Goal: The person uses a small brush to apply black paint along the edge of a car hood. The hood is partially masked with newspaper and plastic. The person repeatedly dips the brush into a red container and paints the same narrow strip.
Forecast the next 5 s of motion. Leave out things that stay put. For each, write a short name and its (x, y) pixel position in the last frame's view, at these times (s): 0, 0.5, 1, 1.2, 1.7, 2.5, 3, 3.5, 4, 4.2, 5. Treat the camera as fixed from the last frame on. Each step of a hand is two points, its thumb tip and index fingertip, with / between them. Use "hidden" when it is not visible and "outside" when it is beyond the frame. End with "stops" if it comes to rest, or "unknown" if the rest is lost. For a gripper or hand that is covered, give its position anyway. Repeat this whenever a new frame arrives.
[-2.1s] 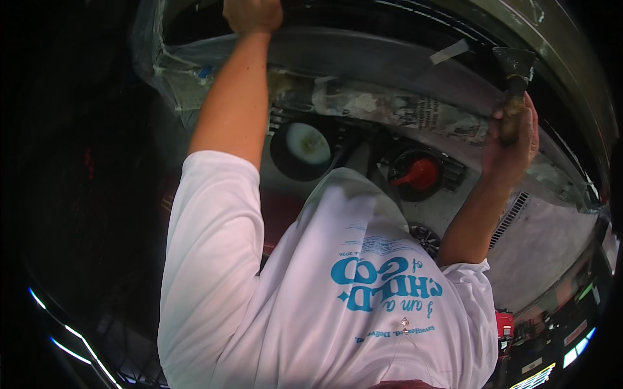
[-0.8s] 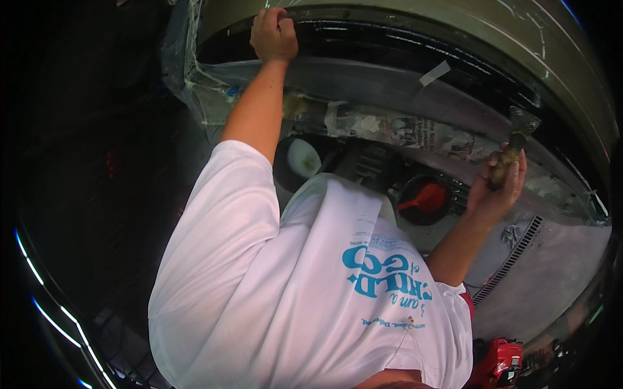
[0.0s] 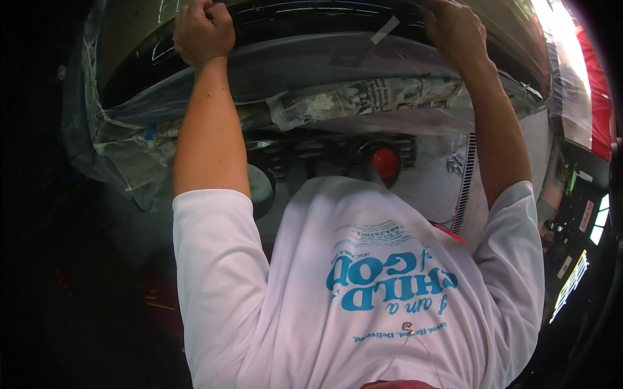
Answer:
right hand: (430, 14)/(435, 16) outside outside outside outside outside outside outside outside outside outside

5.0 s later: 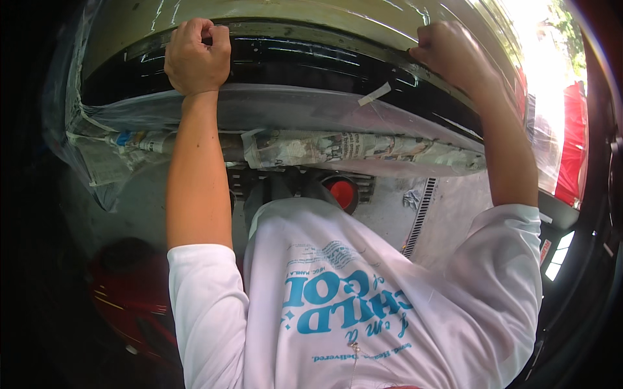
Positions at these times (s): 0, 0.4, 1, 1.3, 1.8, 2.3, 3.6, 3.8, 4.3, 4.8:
putty knife scraper with a worn yellowish handle: (412, 53) (415, 52) (412, 50) (417, 51) (412, 56) (488, 127) (413, 61) (411, 57) (404, 65) (409, 65)
left hand: (215, 26)/(212, 29) (217, 24)/(214, 27) (215, 26)/(212, 29) (218, 23)/(215, 26) (216, 25)/(212, 28) (225, 23)/(220, 26) (229, 30)/(222, 33) (231, 26)/(225, 31) (225, 24)/(220, 30) (224, 23)/(220, 28)
right hand: (413, 48)/(425, 46) (420, 46)/(430, 47) (421, 44)/(430, 43) (420, 46)/(434, 47) (419, 51)/(429, 47) (496, 138)/(490, 118) (416, 64)/(419, 58) (419, 55)/(420, 52) (415, 65)/(421, 64) (415, 65)/(419, 61)

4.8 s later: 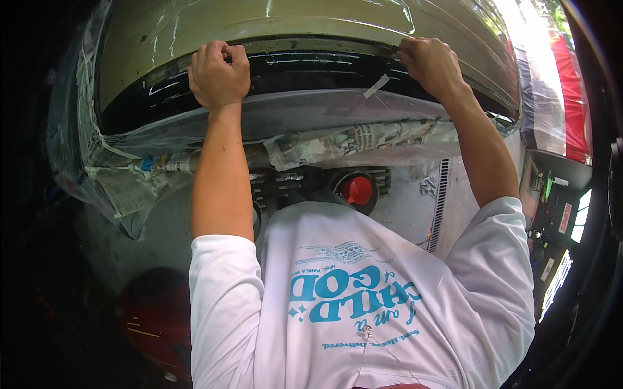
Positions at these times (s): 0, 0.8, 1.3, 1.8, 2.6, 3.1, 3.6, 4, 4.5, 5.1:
putty knife scraper with a worn yellowish handle: (397, 56) (398, 58) (394, 57) (394, 54) (400, 53) (392, 48) (392, 47) stops
right hand: (402, 56)/(405, 51) (399, 52)/(406, 47) (400, 55)/(404, 50) (397, 52)/(404, 51) (404, 53)/(410, 50) (395, 47)/(403, 42) (397, 47)/(404, 44) (397, 36)/(404, 33) stops

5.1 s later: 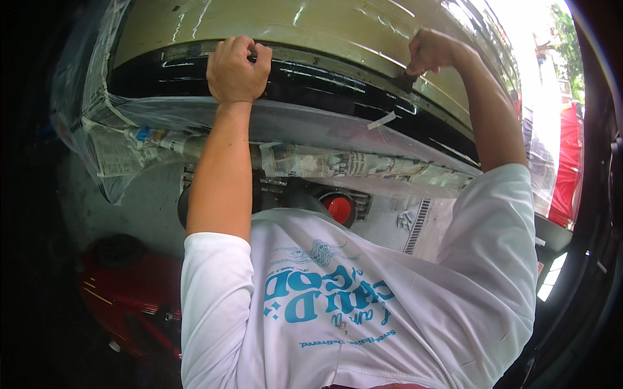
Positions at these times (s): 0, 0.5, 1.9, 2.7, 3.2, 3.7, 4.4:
putty knife scraper with a worn yellowish handle: (408, 79) (408, 79) (411, 91) (405, 78) (421, 85) (415, 98) (414, 81)
right hand: (412, 73)/(422, 69) (411, 76)/(424, 71) (413, 90)/(421, 89) (408, 73)/(419, 68) (428, 86)/(437, 81) (419, 97)/(425, 96) (421, 79)/(427, 76)

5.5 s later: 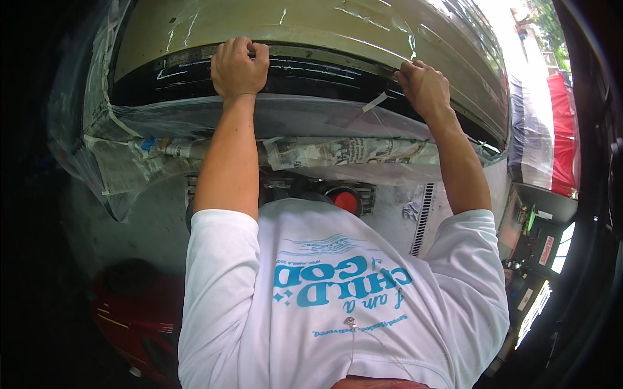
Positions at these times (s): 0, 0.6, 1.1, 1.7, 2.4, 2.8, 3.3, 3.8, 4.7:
right hand: (399, 73)/(405, 73) (400, 71)/(408, 72) (396, 71)/(407, 72) (400, 71)/(407, 70) (402, 90)/(398, 79) (407, 67)/(404, 63) (406, 75)/(404, 70) (410, 81)/(405, 73) (406, 74)/(404, 69)

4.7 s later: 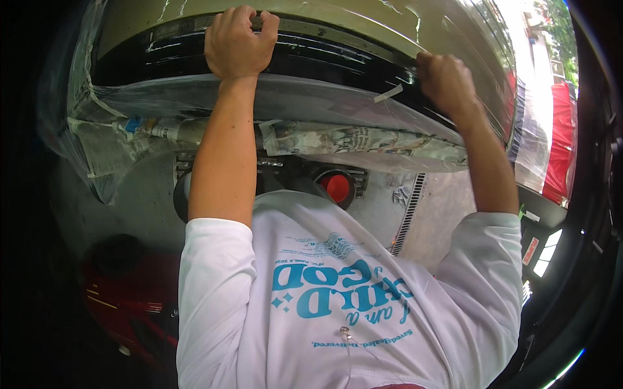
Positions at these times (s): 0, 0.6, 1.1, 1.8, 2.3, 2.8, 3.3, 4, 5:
right hand: (425, 68)/(424, 62) (423, 70)/(421, 60) (427, 74)/(421, 67) (428, 69)/(424, 59) (423, 62)/(419, 55) (425, 76)/(427, 71) (419, 66)/(421, 63) (422, 71)/(422, 67) (415, 80)/(416, 74)

